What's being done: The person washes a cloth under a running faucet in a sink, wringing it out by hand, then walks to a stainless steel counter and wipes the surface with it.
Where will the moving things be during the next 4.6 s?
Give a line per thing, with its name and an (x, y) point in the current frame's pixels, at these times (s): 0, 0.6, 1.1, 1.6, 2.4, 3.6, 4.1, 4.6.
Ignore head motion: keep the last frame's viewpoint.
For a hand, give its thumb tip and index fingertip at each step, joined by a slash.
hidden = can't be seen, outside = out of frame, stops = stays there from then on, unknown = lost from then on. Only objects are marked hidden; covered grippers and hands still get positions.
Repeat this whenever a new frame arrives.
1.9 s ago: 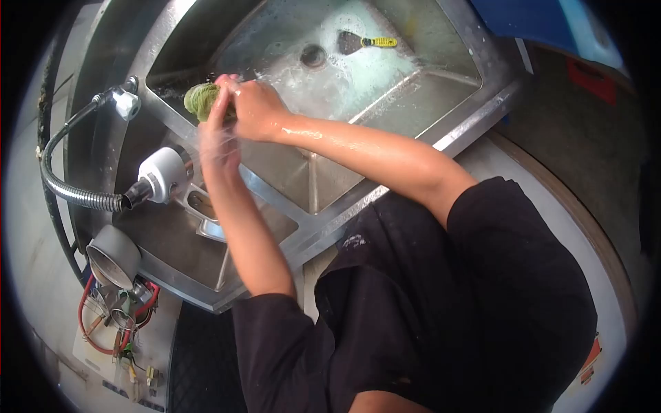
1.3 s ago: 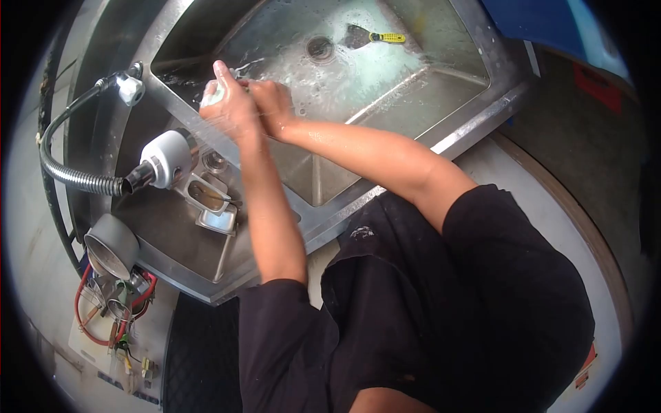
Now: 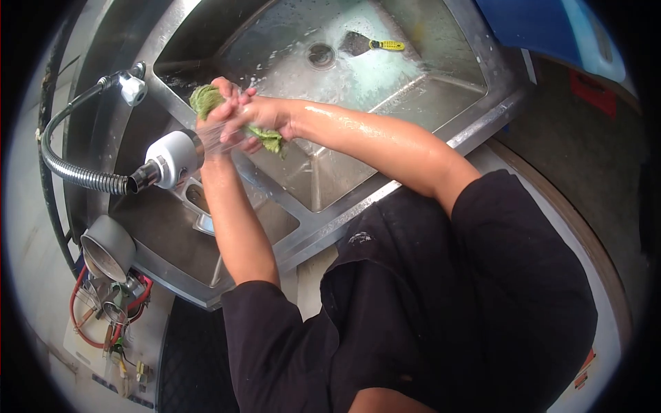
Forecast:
green cloth: (229, 114) (265, 126) (275, 143) (243, 110) (249, 109) (269, 88) (239, 102) (240, 113)
left hand: (221, 102)/(226, 85) (240, 94)/(240, 99) (268, 158)/(270, 134) (237, 163)/(226, 156) (218, 99)/(228, 77) (223, 88)/(230, 66) (216, 89)/(220, 63) (214, 85)/(218, 61)
right hand: (228, 133)/(224, 133) (266, 135)/(275, 113) (233, 72)/(257, 80) (230, 45)/(234, 63) (227, 100)/(228, 93) (233, 53)/(246, 61) (215, 91)/(217, 86) (207, 113)/(205, 93)

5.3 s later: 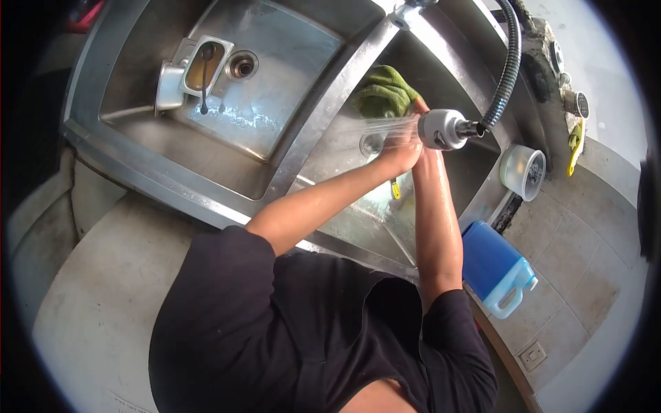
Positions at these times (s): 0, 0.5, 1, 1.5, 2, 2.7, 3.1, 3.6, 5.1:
green cloth: (386, 95) (366, 107) (384, 188) (373, 122) (411, 158) (386, 107) (393, 141) (412, 150) (413, 148)
left hand: (425, 132)/(419, 113) (396, 91)/(400, 92) (351, 105)/(354, 112) (378, 106)/(383, 110) (376, 113)/(378, 121) (384, 104)/(381, 108) (385, 109)/(390, 119) (424, 124)/(420, 134) (429, 160)/(434, 142)
right hand: (423, 98)/(419, 105) (427, 105)/(406, 102) (430, 203)/(418, 192) (419, 131)/(405, 129) (473, 151)/(460, 153) (375, 148)/(377, 145) (399, 154)/(406, 144) (428, 150)/(418, 134) (396, 150)/(391, 138)

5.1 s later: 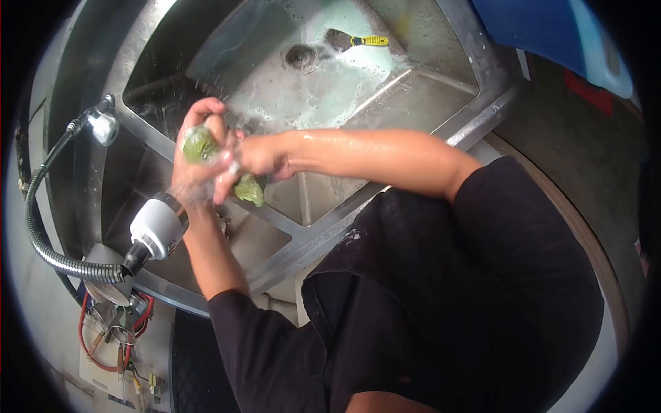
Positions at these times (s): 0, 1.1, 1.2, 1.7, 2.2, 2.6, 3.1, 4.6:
green cloth: (219, 163) (220, 185) (212, 170) (206, 131) (215, 188) (180, 132) (213, 168) (189, 127)
left hand: (228, 152)/(220, 103) (194, 181)/(194, 114) (208, 150)/(192, 115) (202, 105)/(192, 115) (187, 192)/(206, 142) (189, 108)/(186, 105) (183, 166)/(195, 119) (179, 111)/(175, 116)
right hand: (220, 189)/(211, 184) (215, 193)/(209, 201) (211, 191)/(206, 192) (228, 131)/(225, 117) (213, 211)/(207, 212) (207, 153)/(201, 143) (216, 175)/(209, 165) (207, 136)/(206, 126)

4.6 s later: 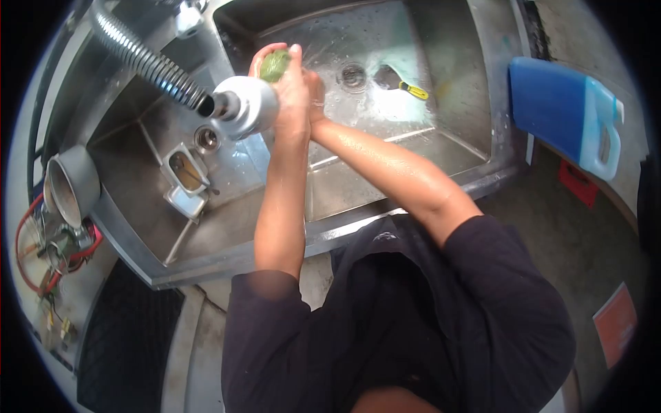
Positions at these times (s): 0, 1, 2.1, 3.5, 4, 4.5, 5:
green cloth: (275, 68) (261, 75) (288, 49) (260, 78) (286, 132) (279, 120) (272, 108)
left hand: (292, 45)/(281, 48) (289, 52)/(278, 51) (268, 81)/(282, 62) (272, 64)/(260, 69) (305, 87)/(298, 58) (284, 70)/(271, 67) (288, 83)/(281, 69)
right hand: (276, 88)/(278, 80) (277, 93)/(282, 76) (272, 70)/(277, 57) (279, 101)/(278, 83) (265, 127)/(265, 122) (275, 100)/(283, 86) (253, 120)/(249, 115)

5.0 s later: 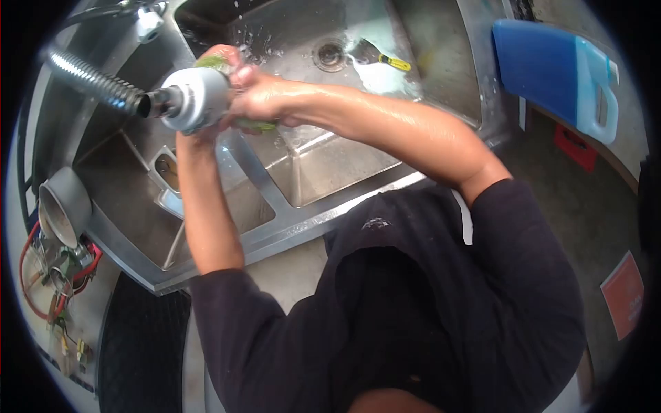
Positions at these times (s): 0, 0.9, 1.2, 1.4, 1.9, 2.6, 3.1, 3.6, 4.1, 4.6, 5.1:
green cloth: (236, 95) (230, 113) (212, 68) (226, 80) (254, 99) (225, 72) (355, 111) (446, 118) (424, 160) (413, 146) (446, 165)
left hand: (246, 67)/(240, 54) (195, 115)/(232, 53) (249, 53)/(237, 56) (258, 55)/(254, 62) (211, 102)/(253, 39) (250, 50)/(242, 58) (308, 114)/(310, 112) (416, 120)/(402, 98) (409, 148)/(398, 141) (382, 164)/(400, 129) (420, 173)/(414, 139)
right hand: (218, 111)/(214, 106) (221, 125)/(209, 134) (225, 106)/(229, 99) (243, 87)/(252, 76) (248, 93)/(236, 111) (250, 89)/(252, 87) (363, 118)/(365, 104) (463, 101)/(439, 91) (455, 153)/(453, 141) (439, 124)/(413, 96) (490, 155)/(477, 154)

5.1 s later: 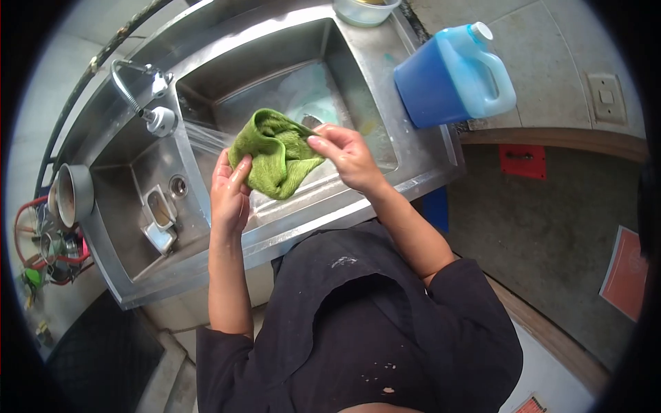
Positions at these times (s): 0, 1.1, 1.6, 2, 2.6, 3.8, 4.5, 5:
green cloth: (274, 153) (276, 144) (247, 149) (214, 156) (191, 142) (215, 116) (205, 124) (210, 116)
left hand: (250, 155)/(251, 139) (289, 160)/(287, 140) (224, 124)/(230, 117) (159, 156)/(162, 155) (180, 137)/(189, 126) (222, 117)/(227, 107) (192, 125)/(208, 114) (198, 125)/(211, 115)
right hand: (311, 141)/(307, 146) (294, 155)/(282, 153) (281, 119)/(283, 107) (251, 134)/(258, 134) (196, 144)/(198, 138) (220, 108)/(218, 114) (210, 107)/(212, 116) (209, 117)/(216, 125)

